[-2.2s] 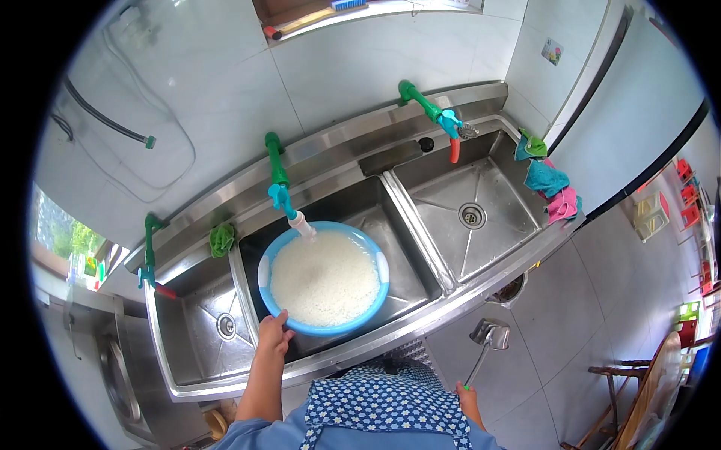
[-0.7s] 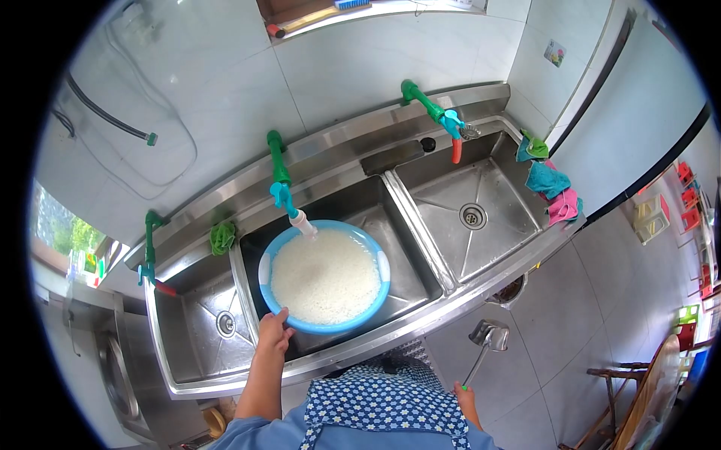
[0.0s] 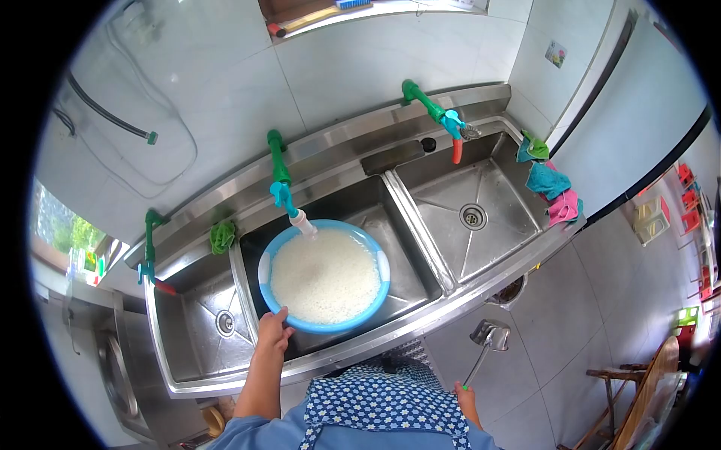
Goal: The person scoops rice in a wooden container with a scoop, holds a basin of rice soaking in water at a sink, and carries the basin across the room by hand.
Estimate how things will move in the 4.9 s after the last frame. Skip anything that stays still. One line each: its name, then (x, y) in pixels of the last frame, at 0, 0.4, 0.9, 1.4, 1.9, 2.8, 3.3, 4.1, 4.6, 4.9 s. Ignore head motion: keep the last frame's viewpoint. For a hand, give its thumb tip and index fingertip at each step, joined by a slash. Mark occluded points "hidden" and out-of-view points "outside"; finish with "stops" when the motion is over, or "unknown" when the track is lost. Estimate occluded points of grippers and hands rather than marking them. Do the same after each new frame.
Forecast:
blue plastic basin of rice: (324, 277) (324, 277) (324, 276) (324, 275) (323, 281) (322, 284) (316, 286) (306, 291) stops
long steel ladle with green grip: (486, 346) (486, 346) (486, 347) (486, 347) (493, 348) (530, 335) (516, 206) (306, 235) (206, 291) (149, 364)
left hand: (284, 307)/(286, 308) (284, 306)/(286, 307) (284, 306)/(285, 307) (284, 306)/(286, 305) (285, 314)/(286, 313) (297, 327)/(299, 326) (282, 331)/(270, 330) (226, 356)/(222, 344) (228, 350)/(217, 342) (263, 443)/(256, 439)
right hand: (455, 382)/(461, 386) (456, 381)/(461, 385) (455, 381)/(463, 385) (455, 381)/(462, 385) (458, 381)/(465, 385) (486, 377)/(487, 383) (476, 331)/(487, 330) (371, 357)/(380, 356) (307, 383)/(312, 370) (238, 406)/(233, 394)

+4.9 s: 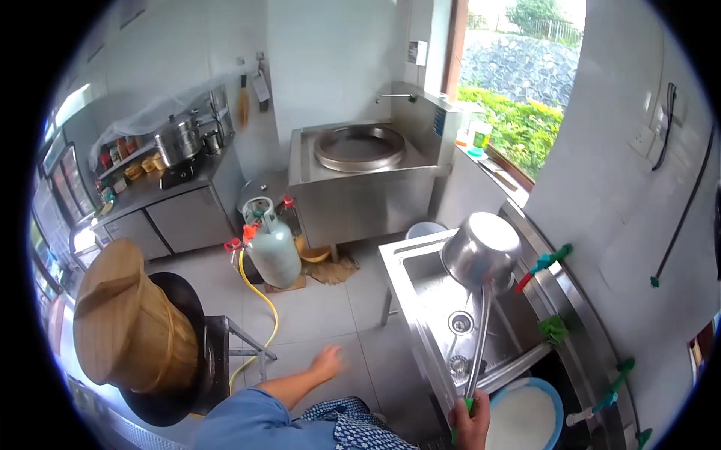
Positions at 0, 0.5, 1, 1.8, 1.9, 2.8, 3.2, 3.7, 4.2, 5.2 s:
blue plastic basin of rice: (523, 418) (523, 418) (523, 418) (523, 418) (523, 418) (515, 429) (518, 434) (519, 433) (522, 433) (529, 422)
long steel ladle with green grip: (487, 287) (361, 140) (356, 156) stops
left hand: (340, 361)/(341, 351) (283, 344)/(281, 341) (274, 315)/(272, 312) (361, 291)/(361, 295) (417, 314)/(418, 320) (518, 394)/(517, 379) (513, 399)/(508, 388) (515, 397)/(503, 392) (516, 401)/(510, 395) (537, 384)/(530, 374)
right hand: (459, 403)/(465, 393) (371, 183)/(377, 171) (356, 163)/(361, 162) (472, 401)/(473, 403) outside outside outside outside outside outside

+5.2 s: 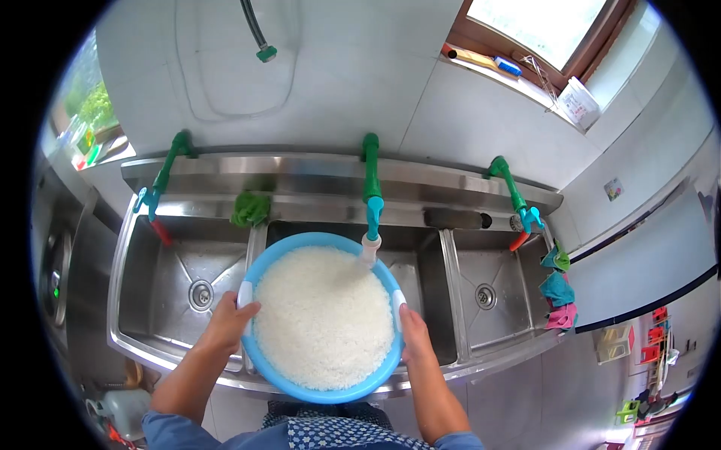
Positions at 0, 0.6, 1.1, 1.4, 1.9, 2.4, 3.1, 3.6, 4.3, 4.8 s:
blue plastic basin of rice: (322, 317) (298, 328) (285, 337) (276, 339) (266, 353) (251, 354) (237, 357) (233, 364) (240, 362) (244, 364)
left hand: (258, 304)/(249, 298) (221, 320)/(216, 316) (206, 316)/(200, 313) (193, 322)/(190, 317) (189, 371)/(182, 352) (179, 373)/(172, 353) (169, 393)/(156, 357) (162, 400)/(145, 362) (169, 394)/(151, 356) (173, 399)/(154, 360)
right hand: (404, 306)/(394, 309) (384, 306)/(373, 308) (376, 328)/(366, 332) (364, 335)/(357, 337) (350, 349)/(347, 346) (338, 379)/(334, 374) (314, 329)/(314, 309) (324, 330)/(315, 319) (334, 328)/(320, 318) (341, 327)/(323, 323)

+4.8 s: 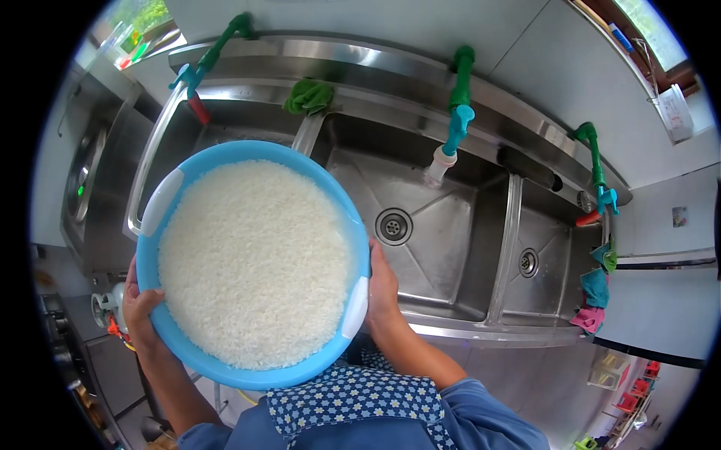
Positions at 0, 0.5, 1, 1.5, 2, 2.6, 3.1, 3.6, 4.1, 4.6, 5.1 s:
right hand: (377, 246)/(359, 235) (383, 245)/(357, 238) (378, 245)/(364, 228) (375, 240)/(364, 221) (376, 236)/(366, 219) (376, 235)/(365, 218) (373, 235)/(362, 215) unknown

